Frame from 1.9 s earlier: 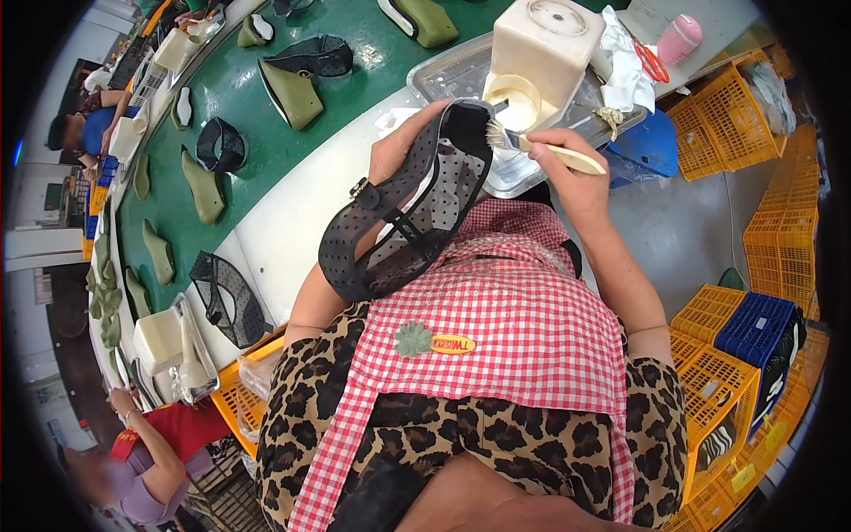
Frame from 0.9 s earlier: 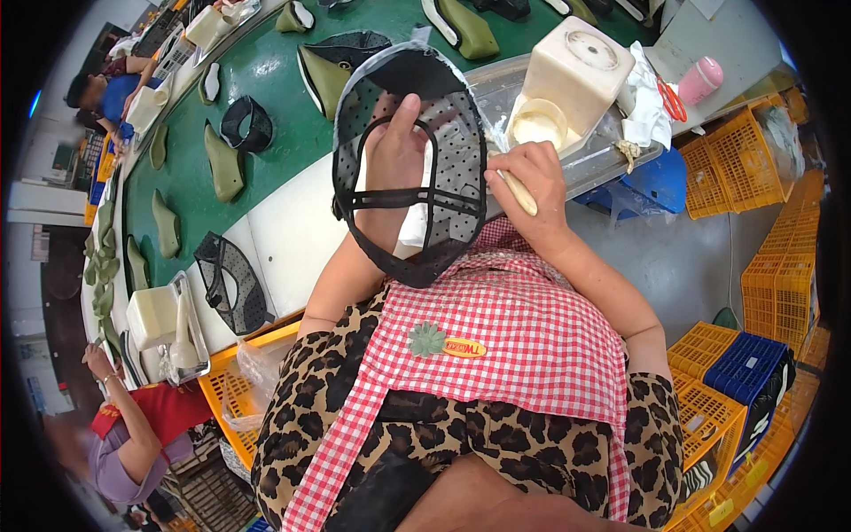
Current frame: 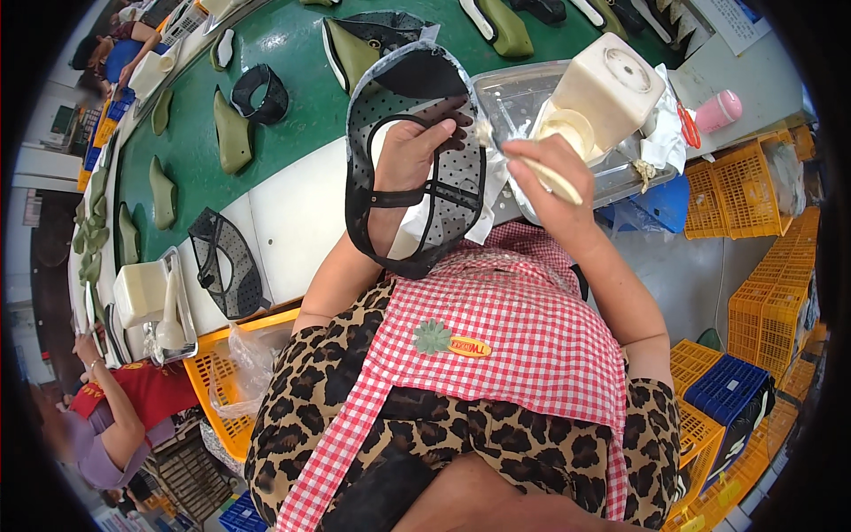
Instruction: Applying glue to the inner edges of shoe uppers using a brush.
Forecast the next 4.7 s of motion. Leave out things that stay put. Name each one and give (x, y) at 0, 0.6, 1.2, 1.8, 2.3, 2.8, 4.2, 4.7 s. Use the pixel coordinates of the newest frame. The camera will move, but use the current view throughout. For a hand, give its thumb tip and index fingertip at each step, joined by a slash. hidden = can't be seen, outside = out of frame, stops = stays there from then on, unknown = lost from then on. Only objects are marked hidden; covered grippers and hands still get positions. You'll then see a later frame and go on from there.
wooden-handled glue brush: (532, 164) (536, 177) (568, 186) (582, 199) (529, 183) (534, 200) (525, 208) (530, 217)
black dotted mesh shoe upper: (415, 162) (444, 168) (429, 165) (417, 158) (430, 148) (427, 145) (435, 220) (419, 214)
left hand: (448, 123)/(460, 102) (449, 120)/(461, 105) (424, 119)/(441, 125) (397, 111)/(448, 126) (404, 96)/(460, 121) (397, 98)/(453, 114) (424, 162)/(490, 141) (392, 175)/(454, 110)
right hand: (515, 166)/(513, 148) (518, 176)/(519, 158) (551, 184)/(550, 172) (568, 205)/(564, 197) (521, 186)/(523, 169) (524, 202)/(527, 186) (515, 204)/(518, 195) (521, 216)/(516, 209)

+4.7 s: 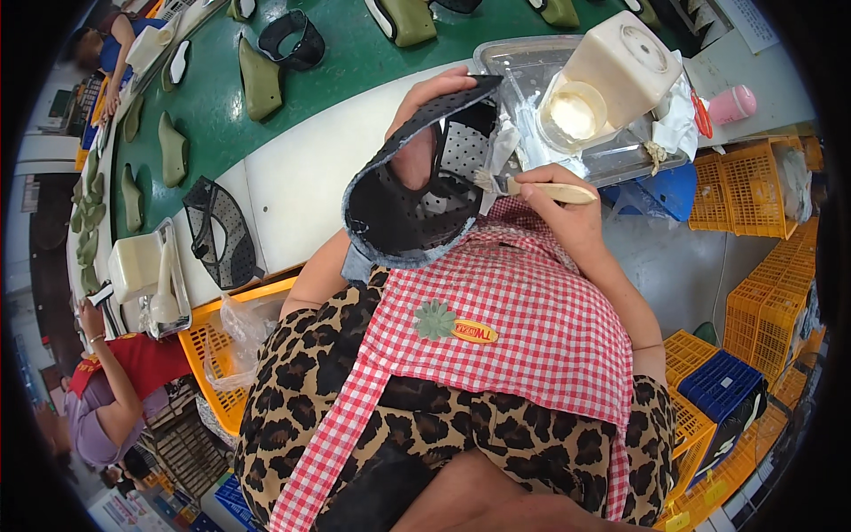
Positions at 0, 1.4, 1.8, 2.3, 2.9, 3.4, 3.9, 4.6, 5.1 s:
wooden-handled glue brush: (536, 189) (570, 102) (505, 81) (526, 50) (529, 102) (516, 122) (505, 141) (545, 126) (581, 129)
black dotted mesh shoe upper: (419, 180) (416, 142) (455, 166) (458, 155) (225, 87) stops
black dotted mesh shoe upper: (221, 233) (221, 233) (221, 233) (221, 233) (221, 233) (221, 233) (230, 208) (399, 178) (446, 157)
left hand: (392, 133)/(461, 72) (406, 96)/(433, 117) (454, 130)/(463, 127) (359, 184)/(368, 185) (167, 122)/(176, 116) (189, 221)/(177, 210) (199, 205)/(200, 203) (375, 111)/(366, 117) (393, 102)/(446, 123)
right hand: (526, 187)/(521, 180) (531, 135)/(537, 97) (503, 124)/(468, 93) (521, 84)/(490, 52) (520, 122)/(504, 95) (505, 135)/(494, 117) (491, 152)/(484, 133) (511, 156)/(520, 116) (554, 153)/(556, 118)

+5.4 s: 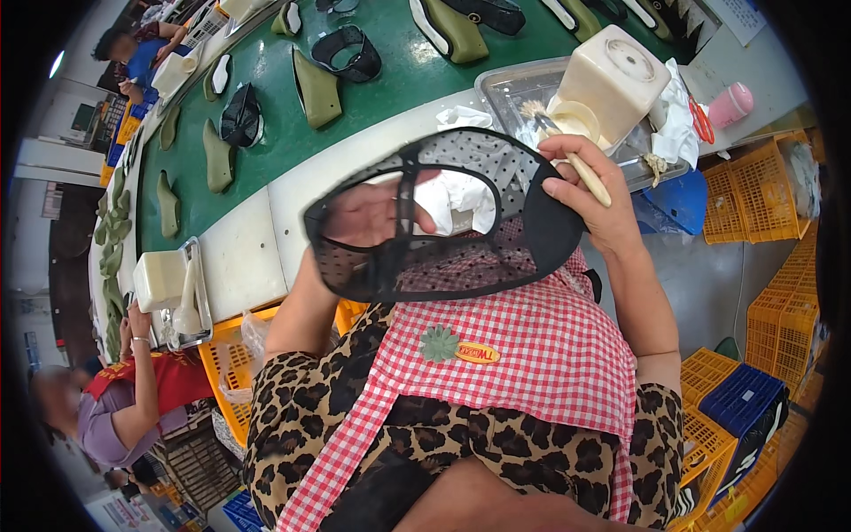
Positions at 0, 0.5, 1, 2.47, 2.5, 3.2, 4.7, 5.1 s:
wooden-handled glue brush: (568, 153) (550, 180) (597, 154) (571, 208) (571, 209) (584, 196) (586, 189) (568, 192)
black dotted mesh shoe upper: (445, 215) (451, 231) (443, 228) (439, 213) (438, 212) (435, 184) (444, 174) (441, 168)
left hand: (377, 188)/(433, 177) (459, 162)/(494, 164) (483, 189)/(504, 187) (483, 170)/(494, 151) (480, 168)/(490, 150) (442, 124)/(448, 99) (487, 161)/(499, 139) (488, 147)/(497, 130)
right hand: (547, 192)/(543, 150) (527, 211)/(526, 172) (587, 155)/(590, 144) (561, 210)/(562, 198) (562, 210)/(563, 198) (568, 194)/(572, 179) (577, 191)/(576, 178) (559, 192)/(555, 178)

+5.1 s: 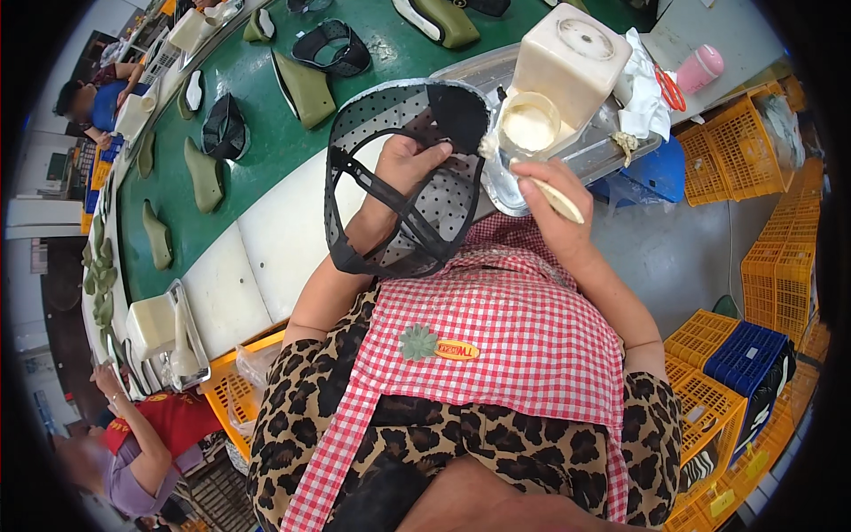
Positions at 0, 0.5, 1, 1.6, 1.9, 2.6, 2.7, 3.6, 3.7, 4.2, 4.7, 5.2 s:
wooden-handled glue brush: (535, 182) (545, 173) (541, 196) (515, 151) (516, 140) (499, 149) (516, 142) (564, 198) (559, 199) (516, 136) (513, 194) (505, 187)
black dotted mesh shoe upper: (404, 177) (406, 176) (385, 159) (408, 171) (403, 163) (395, 170) (390, 170) (393, 154) (392, 153) (411, 152) (384, 147) (374, 150)
left hand: (449, 147)/(456, 128) (448, 135)/(450, 119) (416, 104)/(416, 92) (388, 117)/(379, 88) (377, 134)/(419, 119) (386, 152)/(420, 120) (376, 150)/(407, 117) (372, 121)/(419, 112) (369, 120)/(419, 111) (391, 121)/(439, 117) (352, 113)/(418, 109) (337, 113)/(419, 112)
right hand: (526, 183)/(520, 170) (535, 178)/(527, 164) (529, 199)/(520, 187) (487, 183)/(500, 137) (487, 172)/(500, 129) (486, 173)/(487, 142) (501, 152)/(498, 133) (549, 198)/(551, 191) (544, 195)/(545, 190) (503, 144)/(504, 126) (504, 197)/(505, 182) (499, 191)/(501, 177)

